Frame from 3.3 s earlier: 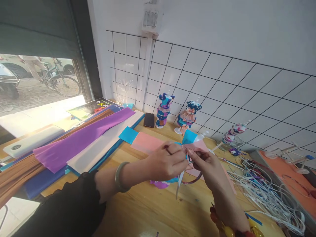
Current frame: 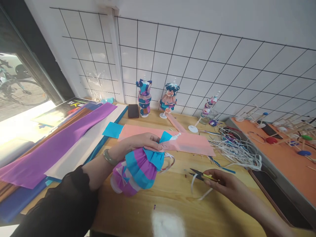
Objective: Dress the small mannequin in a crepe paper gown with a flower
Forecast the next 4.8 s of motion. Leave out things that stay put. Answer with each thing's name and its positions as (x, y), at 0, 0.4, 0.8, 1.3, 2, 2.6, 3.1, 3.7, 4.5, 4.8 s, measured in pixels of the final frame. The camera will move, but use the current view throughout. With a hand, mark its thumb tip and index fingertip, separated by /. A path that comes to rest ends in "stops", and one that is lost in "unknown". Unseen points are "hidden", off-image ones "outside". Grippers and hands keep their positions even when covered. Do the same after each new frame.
small mannequin in blue and purple crepe paper gown: (142, 166) (142, 165) (142, 166) (142, 168) (145, 169) (144, 169) (144, 169) (144, 169) (146, 160) (143, 153)
thin roll of double-sided tape: (167, 162) (167, 163) (167, 162) (168, 162) (170, 162) (168, 163) (168, 165) (169, 168) (164, 170) (166, 173)
yellow and black thread snips: (203, 176) (217, 165) (184, 158) (181, 156) (186, 160) (185, 161) (184, 160) (184, 161) (177, 187) (167, 189)
left hand: (163, 149)/(165, 149) (162, 150)/(165, 149) (164, 150)/(166, 149) (164, 151)/(167, 150) (165, 151)/(166, 150) (167, 152)/(170, 152) (166, 153)/(169, 151) (167, 153)/(172, 151) (160, 141)/(162, 140) (155, 134)/(160, 130)
right hand: (207, 181)/(205, 177) (219, 171)/(219, 167) (189, 162)/(185, 163) (186, 161)/(178, 156) (188, 163)/(182, 159) (186, 162)/(182, 158) (185, 163)/(181, 155) (186, 163)/(181, 156) (165, 191)/(162, 182) (171, 189)/(163, 187)

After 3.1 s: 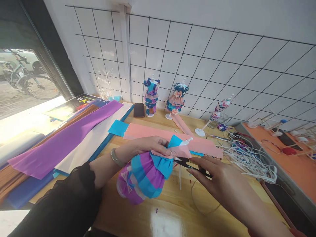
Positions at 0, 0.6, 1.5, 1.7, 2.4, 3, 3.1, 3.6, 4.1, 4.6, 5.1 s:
small mannequin in blue and purple crepe paper gown: (149, 170) (149, 171) (151, 161) (148, 153) (156, 133) (156, 133) (156, 134) (159, 139) (162, 157) (162, 165) (161, 161)
thin roll of double-sided tape: (175, 170) (176, 173) (171, 175) (170, 177) (193, 170) (217, 181) (215, 173) stops
yellow and black thread snips: (193, 166) (193, 167) (182, 192) (171, 193) (197, 184) (213, 177) (203, 176) (174, 170) (185, 181) stops
left hand: (173, 156)/(175, 154) (173, 156)/(178, 154) (166, 143)/(168, 142) (162, 136)/(167, 131) (158, 122)/(160, 116) (158, 120)/(159, 114) (159, 122)/(160, 116) (164, 128)/(166, 122) (171, 139)/(174, 133) (172, 145)/(176, 140) (172, 139)/(176, 134)
right hand: (192, 169)/(188, 159) (194, 169)/(188, 160) (169, 195)/(166, 185) (175, 193)/(166, 190) (196, 185)/(195, 178) (213, 183)/(214, 179) (202, 179)/(204, 176) (177, 174)/(178, 172) (173, 139)/(171, 137) (175, 143)/(173, 141) (184, 140)/(177, 136)

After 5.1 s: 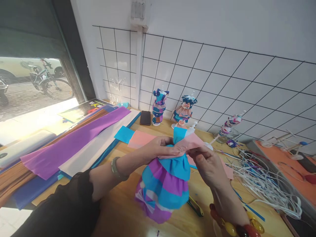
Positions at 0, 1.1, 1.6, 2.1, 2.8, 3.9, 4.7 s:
small mannequin in blue and purple crepe paper gown: (168, 176) (173, 164) (176, 168) (181, 167) (175, 169) (206, 148) (171, 122)
left hand: (181, 153)/(184, 148) (185, 163)/(187, 147) (189, 174)/(193, 142) (183, 164)/(183, 135) (181, 156)/(179, 134) (177, 157)/(168, 163) (175, 168)/(165, 173)
right hand: (194, 156)/(185, 150) (196, 144)/(199, 136) (201, 141)/(198, 134) (207, 140)/(203, 134) (195, 143)/(188, 144) (226, 138)/(229, 135) (174, 113)/(175, 110)

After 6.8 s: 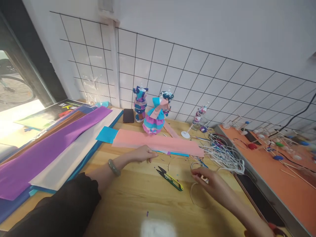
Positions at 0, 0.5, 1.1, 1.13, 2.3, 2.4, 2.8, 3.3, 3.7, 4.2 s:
thin roll of double-sided tape: (198, 170) (210, 177) stops
curled white tape backing strip: (195, 199) (195, 199) (259, 154) (259, 151) hidden hidden hidden hidden hidden hidden
left hand: (160, 155)/(150, 163) (161, 156)/(151, 164) (162, 155)/(153, 162) (161, 156)/(153, 162) (156, 162)/(156, 161) (156, 161)/(156, 161) (156, 161)/(156, 161) (149, 145)/(149, 135) (139, 135)/(139, 138) (135, 144)/(138, 147)
right hand: (194, 176)/(191, 177) (203, 204)/(200, 200) (262, 160)/(262, 164) (258, 156)/(258, 160) (187, 152)/(184, 148) (183, 148)/(179, 145) (182, 146)/(181, 148) (187, 146)/(185, 146) (189, 146)/(188, 146) (190, 154)/(185, 153)

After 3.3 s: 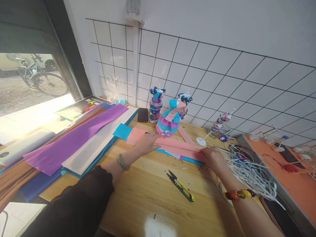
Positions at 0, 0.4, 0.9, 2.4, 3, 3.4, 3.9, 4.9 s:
long wide pink crepe paper strip: (167, 145) (167, 145) (170, 144) (182, 157) (148, 140) (123, 138) (114, 152) (114, 152)
left hand: (161, 146)/(162, 136) (152, 136)/(152, 138) (147, 144)/(150, 147) (161, 148)/(162, 150) (122, 119)/(133, 120) (104, 117)/(109, 116) unknown
right hand: (202, 154)/(200, 154) (204, 154)/(203, 154) (204, 163)/(199, 161) (238, 192)/(231, 178) (182, 171)/(180, 169) (158, 165)/(154, 166) (160, 172)/(158, 174) (179, 169)/(188, 182)

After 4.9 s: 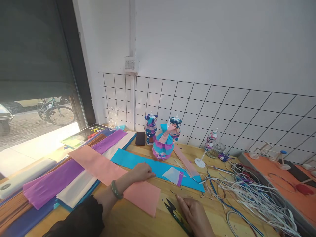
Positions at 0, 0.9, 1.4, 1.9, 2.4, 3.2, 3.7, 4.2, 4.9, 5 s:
small mannequin in blue and purple crepe paper gown: (164, 142) (164, 142) (164, 142) (168, 147) (168, 175) (163, 204) (157, 205) (166, 200) (169, 191) (170, 191)
left hand: (155, 174)/(145, 177) (159, 131)/(157, 130) (172, 122)/(172, 118) (173, 120)/(171, 118) (177, 135)/(178, 131) (178, 157)/(181, 151) (176, 159)/(178, 153) (173, 153)/(174, 148) (177, 153)/(177, 147) (178, 155)/(178, 146)
right hand: (177, 196)/(188, 212) (176, 198)/(186, 214) (177, 197)/(185, 216) (177, 197)/(185, 216) (187, 189)/(192, 208) (185, 180)/(182, 167) (180, 177)/(174, 168) (177, 172)/(177, 155) (166, 176)/(167, 174) (166, 176)/(168, 175)

